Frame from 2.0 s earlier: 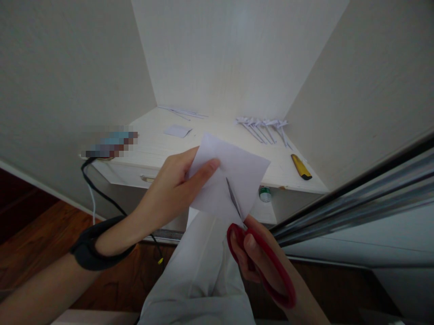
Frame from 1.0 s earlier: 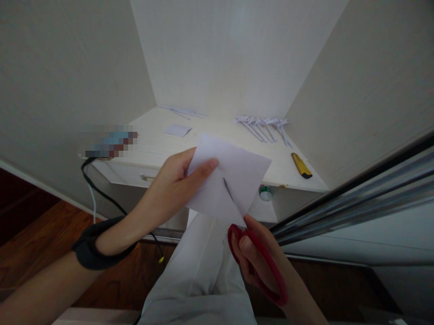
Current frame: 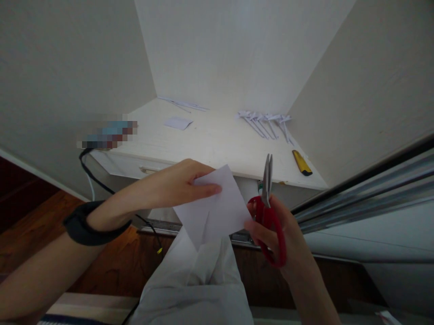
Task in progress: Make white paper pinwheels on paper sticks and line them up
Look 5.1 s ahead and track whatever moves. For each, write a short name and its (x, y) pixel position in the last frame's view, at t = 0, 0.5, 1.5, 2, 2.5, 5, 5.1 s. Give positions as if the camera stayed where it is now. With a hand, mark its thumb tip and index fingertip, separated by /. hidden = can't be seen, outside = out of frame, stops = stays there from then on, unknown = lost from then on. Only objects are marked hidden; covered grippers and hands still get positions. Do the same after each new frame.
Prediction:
white paper square: (213, 208) (226, 184) (219, 159) (219, 162) (217, 161) (227, 181) (227, 181)
red-handled scissors: (267, 209) (274, 210) (238, 244) (238, 240) (238, 236) (244, 235) (245, 236)
left hand: (220, 187)/(214, 197) (216, 194)/(219, 199) (199, 163)/(200, 168) (198, 166)/(199, 175) (197, 166)/(198, 172) (212, 183)/(208, 197) (212, 183)/(208, 196)
right hand: (243, 220)/(255, 211) (246, 202)/(258, 206) (226, 229)/(232, 243) unknown

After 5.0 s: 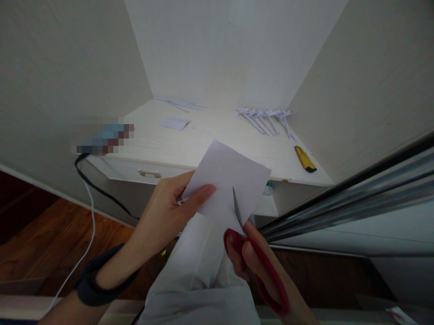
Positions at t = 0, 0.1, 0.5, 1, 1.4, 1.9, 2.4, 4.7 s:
white paper square: (227, 183) (226, 184) (225, 182) (225, 180) (225, 180) (213, 175) (215, 204) (189, 135)
red-handled scissors: (247, 241) (248, 242) (248, 239) (247, 238) (246, 237) (252, 258) (267, 199) (211, 145)
left hand: (211, 186)/(207, 201) (211, 186)/(206, 201) (211, 186)/(206, 200) (211, 184)/(199, 204) (209, 182)/(197, 204) (197, 170)/(189, 190) (208, 183)/(196, 197) (184, 135)/(182, 150)
right hand: (242, 240)/(229, 234) (242, 241)/(228, 239) (242, 239)/(235, 244) (238, 241)/(239, 247) (235, 241)/(239, 245) (254, 266)/(245, 262) (246, 201)/(255, 197) (196, 144)/(205, 148)

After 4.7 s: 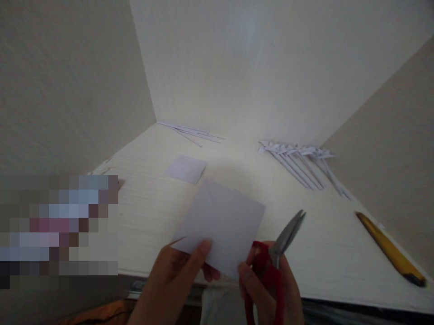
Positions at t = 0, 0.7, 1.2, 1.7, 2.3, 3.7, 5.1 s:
white paper square: (220, 226) outside outside outside hidden hidden hidden

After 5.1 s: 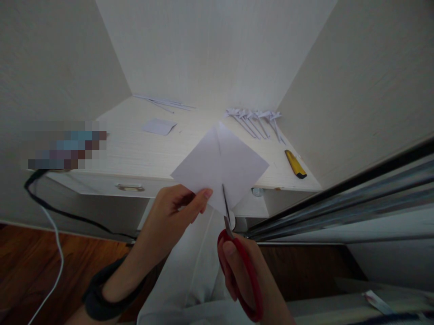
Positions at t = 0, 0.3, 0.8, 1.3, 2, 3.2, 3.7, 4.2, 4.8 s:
white paper square: (220, 169) (211, 172) (217, 180) (230, 191) (229, 189) (227, 189) (202, 185) (209, 222) (228, 190)
red-handled scissors: (233, 244) (230, 246) (233, 248) (235, 247) (237, 245) (235, 246) (235, 272) (262, 224) (277, 228)
left hand: (207, 191)/(194, 219) (205, 194)/(195, 214) (212, 199)/(202, 213) (223, 211)/(214, 225) (222, 213)/(212, 225) (221, 214)/(209, 230) (198, 202)/(195, 187) (198, 222)/(203, 212) (222, 216)/(215, 233)
right hand: (221, 236)/(222, 264) (214, 241)/(221, 268) (216, 246)/(223, 265) unknown

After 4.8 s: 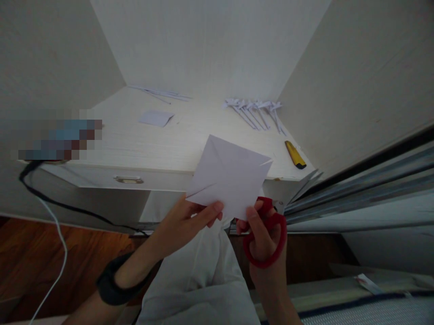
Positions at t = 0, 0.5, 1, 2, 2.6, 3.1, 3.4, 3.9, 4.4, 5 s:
white paper square: (228, 179) (207, 162) (218, 165) (212, 165) (212, 164) (213, 162) (212, 166) (218, 175) (219, 176) (222, 177)
red-handled scissors: (277, 215) (241, 239) (234, 243) (233, 240) (232, 240) (231, 242) (231, 243) (228, 247) (227, 244) (228, 242)
left hand: (222, 203)/(215, 221) (201, 184)/(188, 208) (208, 189)/(192, 210) (205, 191)/(187, 214) (205, 189)/(187, 213) (206, 193)/(197, 209) (211, 196)/(201, 212) (213, 202)/(212, 208) (214, 206)/(215, 208) (216, 204)/(217, 206)
right hand: (249, 206)/(247, 217) (243, 237)/(226, 244) (233, 242)/(220, 265) (236, 240)/(222, 266) (230, 239)/(222, 264) (223, 243)/(222, 262) (221, 249)/(220, 259) (224, 255)/(209, 251) (230, 255)/(206, 256) (225, 247)/(216, 264)

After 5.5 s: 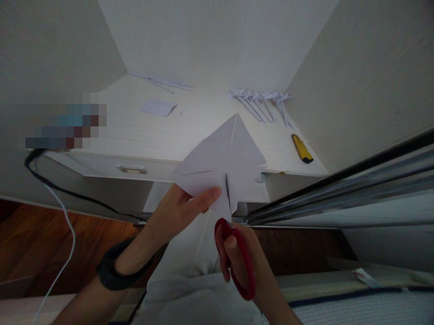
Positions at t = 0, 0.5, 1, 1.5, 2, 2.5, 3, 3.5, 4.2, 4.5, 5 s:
white paper square: (222, 165) (226, 174) (227, 172) (224, 171) (219, 187) (215, 201) (217, 212) (223, 226) (230, 223) (230, 235) (230, 248)
red-handled scissors: (231, 231) (234, 233) (235, 234) (232, 232) (247, 216) (268, 187) (249, 193) (257, 185) (262, 186) (259, 195) (254, 201)
left hand: (218, 187)/(214, 194) (219, 187)/(220, 185) (222, 187)/(221, 192) (218, 186)/(216, 194) unknown
right hand: (224, 234)/(220, 254) (232, 234)/(224, 256) (225, 231)/(222, 255) (219, 229)/(222, 253) (234, 215)/(231, 227) (247, 187)/(248, 195) (235, 201)/(238, 205) (240, 189)/(241, 190) (239, 194)/(241, 193) (238, 199)/(238, 197) (235, 209)/(237, 211)

